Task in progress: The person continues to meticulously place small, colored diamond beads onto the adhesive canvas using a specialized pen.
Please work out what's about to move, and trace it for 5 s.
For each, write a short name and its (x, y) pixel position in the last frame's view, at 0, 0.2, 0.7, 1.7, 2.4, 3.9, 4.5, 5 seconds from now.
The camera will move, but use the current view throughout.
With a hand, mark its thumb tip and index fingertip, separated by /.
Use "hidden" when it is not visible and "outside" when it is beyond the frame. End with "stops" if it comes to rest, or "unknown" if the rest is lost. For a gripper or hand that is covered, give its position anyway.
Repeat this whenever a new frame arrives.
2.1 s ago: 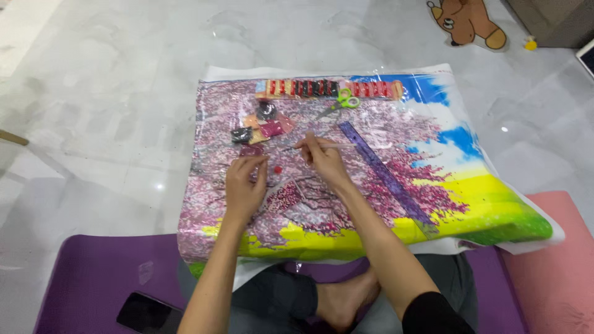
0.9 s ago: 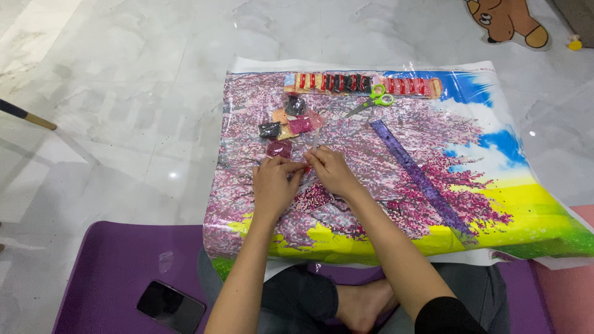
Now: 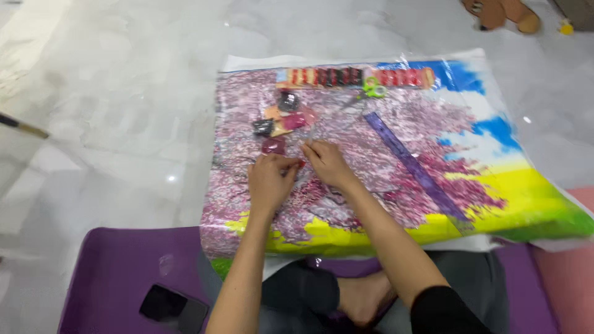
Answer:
translucent white applicator pen: (322, 146) (337, 138) (489, 189) (406, 161) (386, 160) (376, 177) (438, 160) (491, 240)
small tray of pink beads: (307, 194) (307, 194) (307, 193) (360, 186) (357, 185) (352, 182) (374, 177) (396, 198)
left hand: (297, 167)/(299, 162) (300, 166)/(298, 156) (316, 214)/(305, 170) (367, 204)/(367, 161) (366, 204)/(355, 147) (363, 198)/(356, 149) (388, 193)/(370, 139) (417, 219)/(407, 184)
right hand: (302, 146)/(305, 157) (317, 131)/(311, 142) (473, 184)/(445, 189) (388, 165)/(376, 173) (369, 164)/(362, 170) (359, 181)/(356, 188) (402, 162)/(392, 182) (438, 230)/(407, 222)

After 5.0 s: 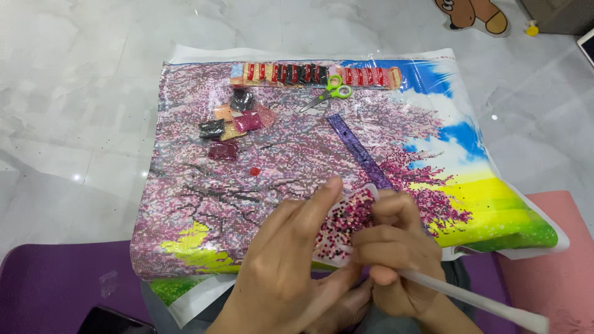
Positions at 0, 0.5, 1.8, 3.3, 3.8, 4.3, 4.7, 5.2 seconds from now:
translucent white applicator pen: (450, 290) (496, 273) (370, 205) (364, 209) (373, 203) (373, 202) (370, 200) (440, 226)
small tray of pink beads: (342, 225) (346, 224) (310, 174) stops
left hand: (363, 257)/(351, 213) (365, 250)/(333, 188) (345, 252)/(347, 236) stops
right hand: (386, 279)/(354, 257) (420, 263)/(381, 239) (352, 212)/(347, 218) (349, 214)/(341, 219) (352, 211)/(347, 218) (353, 209)/(345, 217) (353, 208)/(345, 216) (416, 211)/(401, 200)

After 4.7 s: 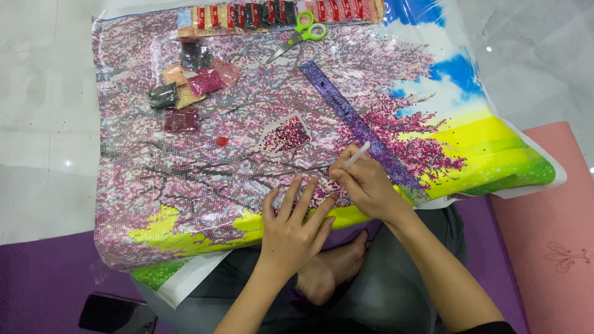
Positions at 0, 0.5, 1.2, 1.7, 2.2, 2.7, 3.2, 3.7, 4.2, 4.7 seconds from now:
translucent white applicator pen: (353, 159) (432, 180) (426, 227) (408, 258) (392, 266) (392, 247) (446, 252) (425, 197) (406, 186) (403, 187)
purple plastic ruler: (364, 133) (364, 133) (360, 135) (351, 147) (343, 152) (342, 141) (351, 143) (347, 138) stops
left hand: (332, 216)/(335, 198) (331, 219)/(334, 201) (321, 200)/(326, 184) (327, 200)/(329, 188) (326, 188)/(327, 188) (318, 176)/(318, 177) (277, 146)/(270, 147) (271, 145)/(269, 125) (287, 163)/(272, 124) (286, 164)/(271, 120)
right hand: (335, 170)/(327, 179) (404, 166)/(387, 155) (408, 215)/(412, 196) (396, 237)/(391, 230) (378, 245)/(374, 237) (387, 227)/(380, 219) (421, 213)/(411, 199) (393, 201)/(376, 196) (386, 193)/(370, 185) (384, 195)/(370, 186)

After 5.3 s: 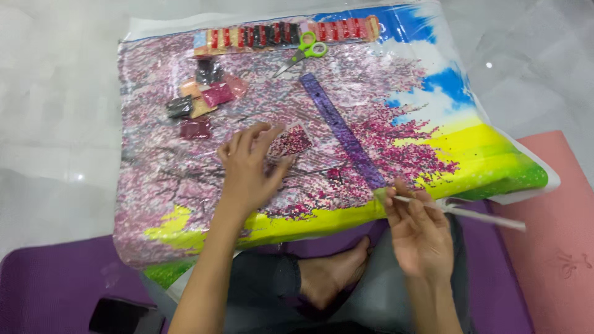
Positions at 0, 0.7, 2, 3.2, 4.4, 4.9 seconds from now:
translucent white applicator pen: (459, 212) (533, 214) (383, 127) (369, 138) stops
small tray of pink beads: (290, 142) (290, 142) (290, 142) (291, 137) (276, 132) (276, 132)
purple plastic ruler: (345, 137) (345, 137) (345, 137) (347, 140) (388, 102) (480, 119)
left hand: (291, 157)/(283, 127) (332, 210)/(330, 192) (258, 205)/(259, 190) (305, 153)/(292, 110) (323, 214)/(299, 180) (323, 210)/(305, 178)
right hand: (415, 206)/(416, 193) (446, 212)/(445, 200) (376, 129)/(382, 125) (368, 204)/(378, 165) (393, 182)/(397, 175) (353, 165)/(368, 157)

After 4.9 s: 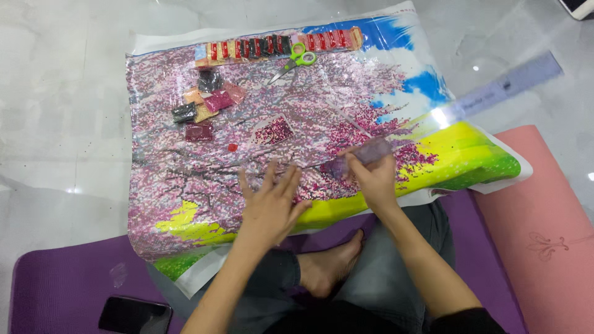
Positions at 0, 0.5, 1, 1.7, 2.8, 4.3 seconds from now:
purple plastic ruler: (445, 115) (429, 125) (430, 126) (425, 118) (411, 111) (423, 107)
left hand: (315, 199)/(299, 173) (275, 175)/(265, 149) (280, 177)/(299, 164) stops
right hand: (340, 159)/(353, 152) (336, 148)/(348, 149) (330, 151)/(340, 156) (325, 152)/(333, 155) (319, 153)/(325, 155) (329, 150)/(336, 153)

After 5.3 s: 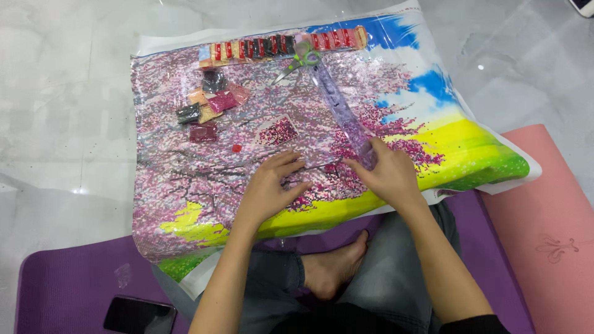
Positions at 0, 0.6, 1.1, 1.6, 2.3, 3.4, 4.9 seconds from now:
purple plastic ruler: (338, 107) (333, 137) stops
left hand: (308, 186)/(305, 163) (303, 176)/(307, 161) (301, 173)/(304, 162) (296, 172)/(304, 162) stops
right hand: (343, 162)/(367, 151) (347, 165)/(361, 149) (331, 176)/(329, 178) (326, 178)/(328, 183) (330, 177)/(326, 182) (333, 178)/(327, 183) (325, 178)/(326, 183)

